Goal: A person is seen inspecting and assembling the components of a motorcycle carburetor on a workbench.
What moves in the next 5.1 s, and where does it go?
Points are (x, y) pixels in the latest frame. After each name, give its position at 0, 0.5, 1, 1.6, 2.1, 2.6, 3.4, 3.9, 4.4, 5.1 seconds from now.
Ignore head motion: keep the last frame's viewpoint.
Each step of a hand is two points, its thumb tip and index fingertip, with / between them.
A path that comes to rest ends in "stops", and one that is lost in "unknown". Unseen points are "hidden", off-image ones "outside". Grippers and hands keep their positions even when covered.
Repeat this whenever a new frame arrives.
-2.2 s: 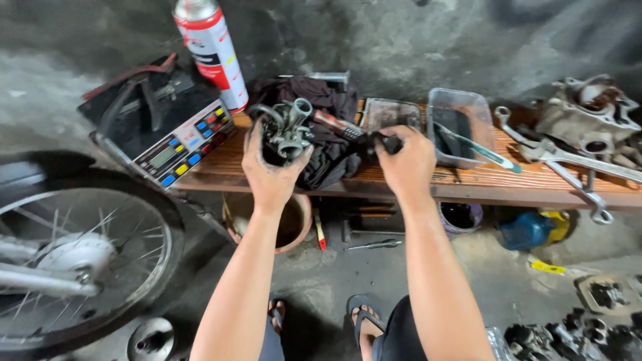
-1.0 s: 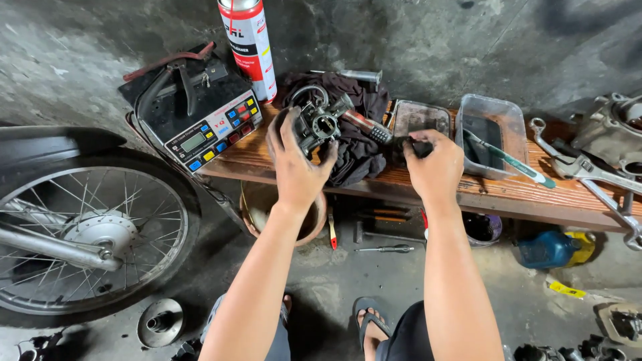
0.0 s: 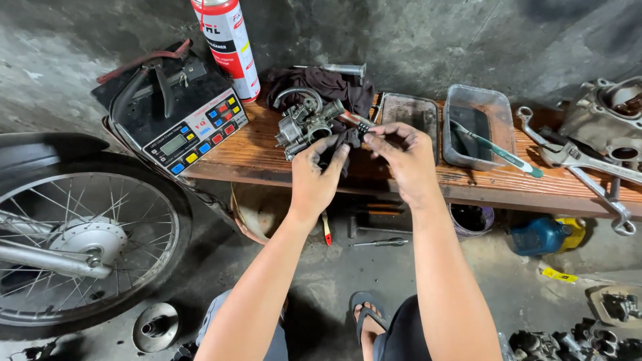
throttle slide with spring and black cap: (376, 138) (364, 140) (364, 139) (370, 134) (363, 137) (348, 140) (340, 135) (345, 135) (345, 132) (345, 128)
dark cloth rag: (339, 110) (339, 106) (343, 106) (342, 107) (336, 100) (333, 98) (331, 97) (333, 97) (337, 100) (338, 95)
left hand: (346, 146)/(346, 137) (354, 151)/(350, 141) (356, 151)/(351, 143) (341, 142)/(343, 136) (370, 158)/(351, 117) (336, 137)/(326, 115) (336, 151)/(336, 122) (335, 149)/(336, 118) (332, 154)/(341, 140) (341, 136)/(344, 115)
right hand: (362, 136)/(370, 131) (358, 141)/(367, 130) (355, 139)/(364, 124) (368, 135)/(371, 125) (373, 129)/(369, 122) (336, 172)/(342, 145) (340, 140)/(348, 138) (340, 138)/(353, 119) (337, 138)/(342, 132) (356, 117)/(358, 117)

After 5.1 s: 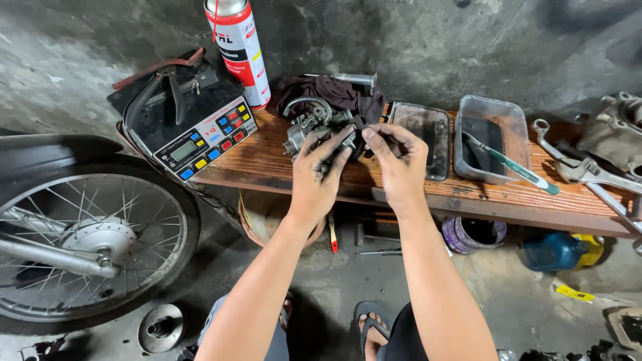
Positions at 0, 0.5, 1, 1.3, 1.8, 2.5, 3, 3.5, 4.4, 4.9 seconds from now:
throttle slide with spring and black cap: (352, 139) (347, 133) (350, 146) (344, 149) (345, 148) (345, 150) (347, 149) (348, 156) (352, 159) (341, 171)
left hand: (348, 147)/(351, 127) (352, 139)/(350, 133) (350, 150)/(352, 137) (345, 154)/(340, 141) (343, 159)/(339, 147) (347, 157)/(340, 147) (347, 161)/(341, 153) (346, 163)/(348, 158) (359, 166)/(354, 164) (345, 170)/(345, 168)
right hand: (364, 129)/(366, 128) (360, 129)/(365, 126) (365, 145)/(364, 143) (360, 150)/(360, 147) (354, 150)/(356, 149) (356, 153)/(358, 153) (366, 152)/(366, 154) (360, 154)/(362, 155) (366, 150)/(363, 146) (354, 154)/(359, 150)

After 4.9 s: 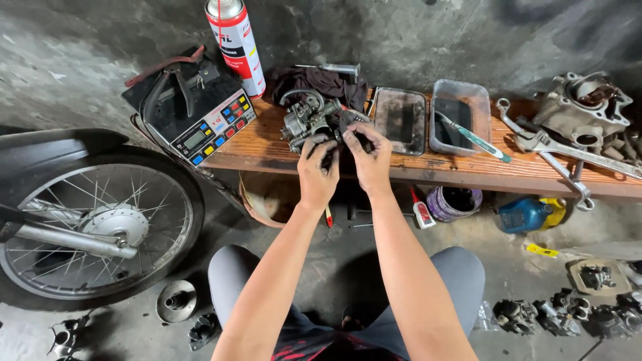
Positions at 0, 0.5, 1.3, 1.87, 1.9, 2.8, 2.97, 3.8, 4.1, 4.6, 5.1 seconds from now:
throttle slide with spring and black cap: (332, 146) (334, 141) (329, 143) (326, 141) (327, 140) (337, 139) (342, 138) (354, 132) (340, 112) (332, 112) (325, 113)
left hand: (336, 146)/(335, 143) (338, 147)/(336, 142) (331, 144)/(332, 142) (332, 142)/(330, 142) (332, 142)/(329, 142) (334, 144)/(331, 142) (337, 142)/(332, 133) (324, 139)/(296, 110) (322, 141)/(299, 114) (320, 138)/(296, 111) (318, 138)/(294, 110)
right hand: (342, 131)/(346, 128) (340, 135)/(344, 130) (348, 130)/(351, 122) (356, 126)/(357, 119) (360, 125)/(361, 119) (340, 140)/(345, 125) (353, 135)/(350, 127) (357, 128)/(352, 122) (333, 111)/(329, 101) (322, 107)/(314, 100) (314, 114)/(312, 99)

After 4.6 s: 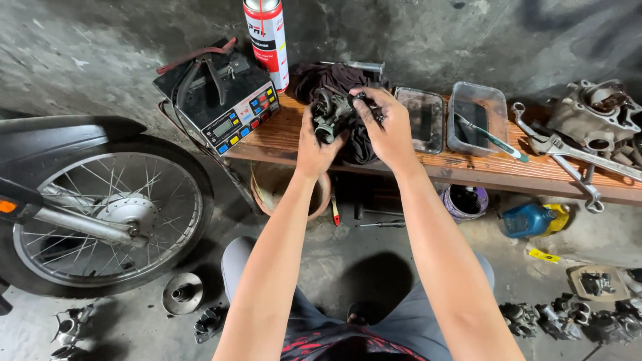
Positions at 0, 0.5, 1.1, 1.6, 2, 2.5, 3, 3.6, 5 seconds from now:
throttle slide with spring and black cap: (366, 103) (359, 104) (354, 102) stops
right hand: (357, 98)/(350, 91) (348, 105)/(347, 90) (342, 109)/(356, 111) (333, 103)/(351, 98) (341, 102)/(341, 91) (340, 107)/(356, 102) (340, 107)/(356, 98) (338, 106)/(352, 98) (337, 106)/(340, 92)

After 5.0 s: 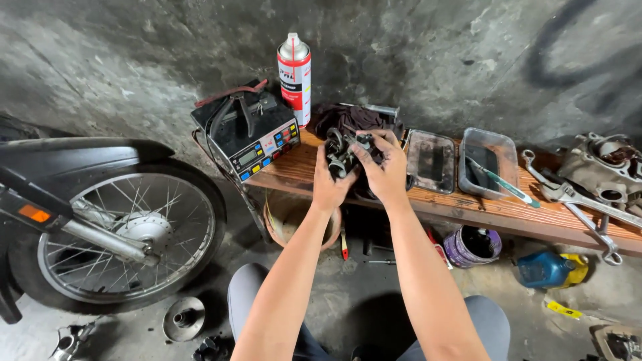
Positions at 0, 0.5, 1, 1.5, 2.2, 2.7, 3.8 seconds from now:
throttle slide with spring and black cap: (365, 141) (366, 140) hidden hidden (375, 138) stops
dark cloth rag: (356, 121) (365, 132) (375, 145) (367, 140) (364, 135) (375, 161) (375, 161)
right hand: (354, 144)/(358, 132) (369, 187)/(369, 180) (399, 145)/(396, 140) (365, 144)/(368, 128) (382, 142)/(381, 141) (383, 145)/(383, 147) (379, 146)/(381, 146)

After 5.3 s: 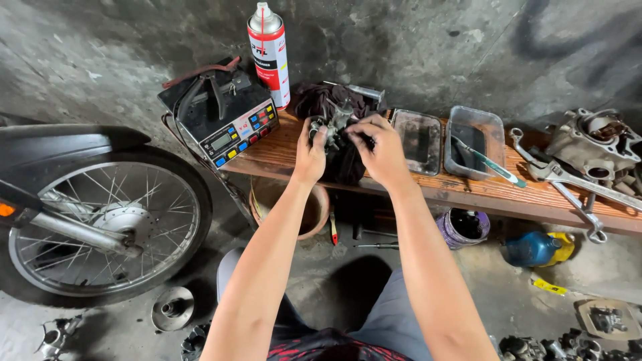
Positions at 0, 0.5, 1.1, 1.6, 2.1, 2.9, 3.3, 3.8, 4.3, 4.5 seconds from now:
throttle slide with spring and black cap: (346, 105) (347, 103) (342, 103) (348, 106) (347, 106) (332, 104) stops
dark cloth rag: (342, 138) (342, 138) (342, 138) (342, 138) (342, 138) (342, 138) (356, 132) stops
left hand: (327, 122)/(314, 113) (324, 126)/(322, 118) (316, 126)/(318, 118) (325, 125)/(330, 116) (317, 126)/(325, 122) (308, 130)/(324, 126) stops
right hand: (349, 133)/(347, 131) (345, 132)/(345, 129) (369, 138)/(364, 135) (352, 123)/(355, 120) (361, 136)/(355, 131) (359, 145)/(359, 145) (354, 141)/(357, 141) (350, 141)/(353, 140) (358, 138)/(359, 137) (349, 146)/(351, 145)

